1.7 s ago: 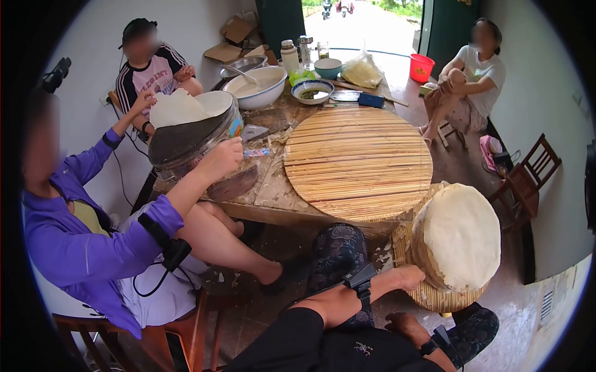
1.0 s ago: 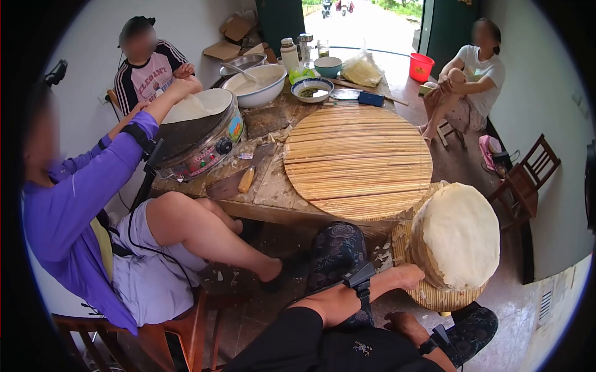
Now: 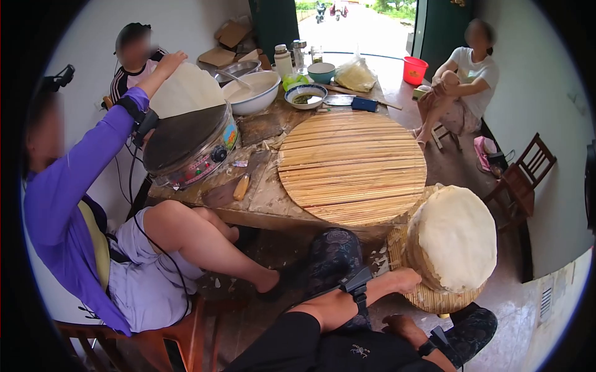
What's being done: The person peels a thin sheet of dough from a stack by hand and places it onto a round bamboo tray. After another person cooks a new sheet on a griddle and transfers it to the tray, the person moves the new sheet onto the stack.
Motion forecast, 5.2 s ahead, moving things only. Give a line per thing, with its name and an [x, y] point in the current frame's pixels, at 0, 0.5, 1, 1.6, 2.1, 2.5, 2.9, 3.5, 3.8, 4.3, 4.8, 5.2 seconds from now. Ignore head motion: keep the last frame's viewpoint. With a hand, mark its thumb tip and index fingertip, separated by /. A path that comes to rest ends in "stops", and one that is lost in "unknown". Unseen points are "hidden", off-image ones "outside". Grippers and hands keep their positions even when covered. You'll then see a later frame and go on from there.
thin white round dough sheet: [187, 91] [187, 91] [187, 91] [187, 91] [187, 91] [187, 91] [187, 91] [340, 156] [340, 155] [357, 155] [365, 158] [366, 155]
left hand: [407, 286]/[412, 284] [412, 291]/[413, 284] [406, 286]/[411, 284] [409, 284]/[413, 281] [409, 285]/[413, 280] [410, 286]/[410, 283] [418, 262]/[417, 258] [417, 278]/[419, 273] [418, 278]/[419, 275] [417, 278]/[418, 275] [417, 281]/[419, 275] [417, 283]/[421, 278]
right hand: [383, 330]/[384, 322] [385, 331]/[385, 324] [384, 330]/[384, 321] [382, 329]/[384, 322] [383, 329]/[383, 320] [393, 317]/[392, 309] [417, 217]/[414, 215] [391, 154]/[403, 145] [392, 153]/[401, 146] [405, 160]/[413, 149] [412, 176]/[416, 163] [375, 171]/[380, 157]

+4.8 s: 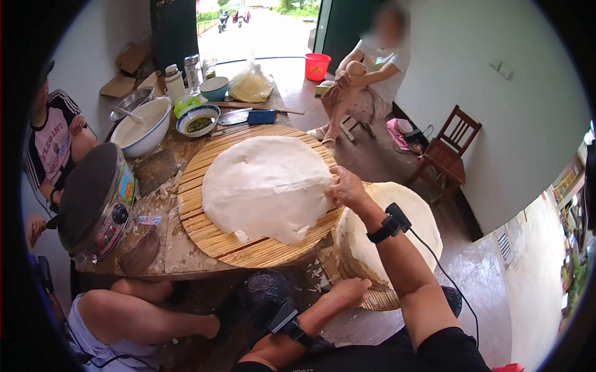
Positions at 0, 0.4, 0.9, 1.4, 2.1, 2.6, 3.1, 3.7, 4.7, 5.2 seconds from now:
left hand: [364, 294]/[365, 286] [365, 294]/[367, 287] [363, 295]/[365, 291] [377, 292]/[378, 285] [365, 295]/[364, 291] [366, 265]/[367, 258] [378, 288]/[387, 264] [384, 279]/[385, 256] [371, 268]/[371, 248] [372, 267]/[373, 246]
right hand: [326, 191]/[329, 174] [282, 201]/[285, 183] [267, 213]/[268, 192] [240, 223]/[246, 210] [337, 296]/[342, 291] [362, 333]/[361, 326] [364, 334]/[360, 324] [355, 337]/[351, 328] [357, 340]/[352, 332] [361, 337]/[353, 329]

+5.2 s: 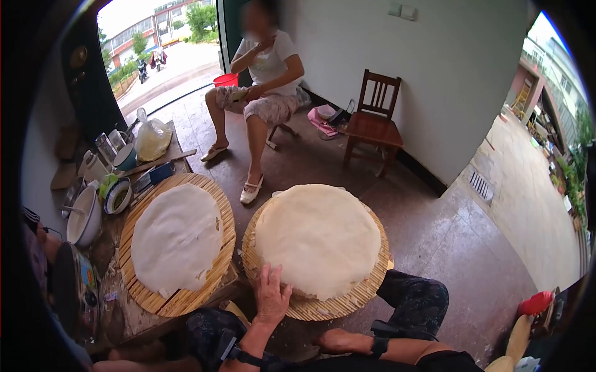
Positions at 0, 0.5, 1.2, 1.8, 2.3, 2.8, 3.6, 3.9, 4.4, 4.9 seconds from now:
right hand: [321, 350]/[312, 344] [321, 351]/[314, 343] [321, 350]/[315, 344] [321, 350]/[315, 343] [323, 349]/[318, 341] [322, 349]/[319, 341] [324, 347]/[322, 339] [326, 348]/[324, 340] [326, 351]/[324, 344] [308, 351]/[299, 344]

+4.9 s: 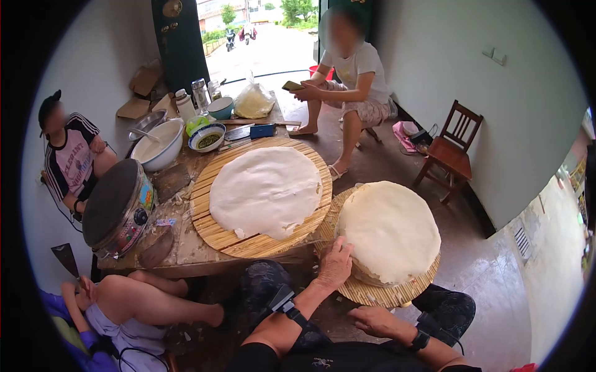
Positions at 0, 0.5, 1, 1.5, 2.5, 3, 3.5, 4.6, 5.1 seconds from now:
right hand: [355, 324]/[349, 315] [281, 309]/[250, 288] outside outside [334, 329]/[328, 324] [340, 323]/[337, 318] [344, 331]/[342, 326] [345, 328]/[345, 323] [345, 328]/[343, 321]

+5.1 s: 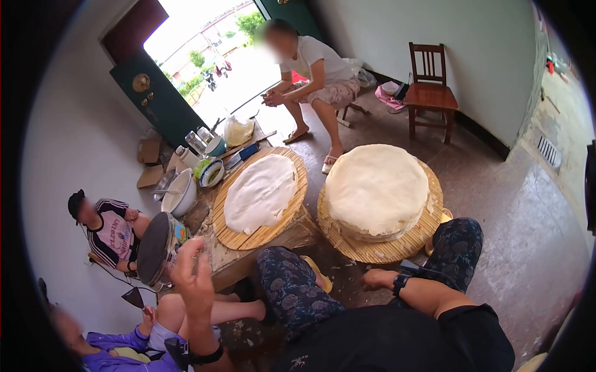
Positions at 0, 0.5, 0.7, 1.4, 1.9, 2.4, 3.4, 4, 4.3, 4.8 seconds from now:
left hand: [202, 256]/[201, 243] [337, 257]/[340, 251] [345, 263]/[348, 259] [350, 259]/[352, 255] [351, 258]/[353, 254] [346, 264]/[349, 261] [350, 259]/[352, 254] [332, 220]/[322, 212] [322, 203]/[314, 200] [332, 202]/[328, 195]
right hand: [363, 290]/[362, 284] [366, 290]/[364, 284] [370, 288]/[369, 283] [371, 288]/[369, 283] [374, 287]/[373, 283] [370, 289]/[370, 285] [375, 288]/[376, 283] [367, 280]/[366, 278] [410, 194]/[411, 185] [417, 184]/[424, 182]

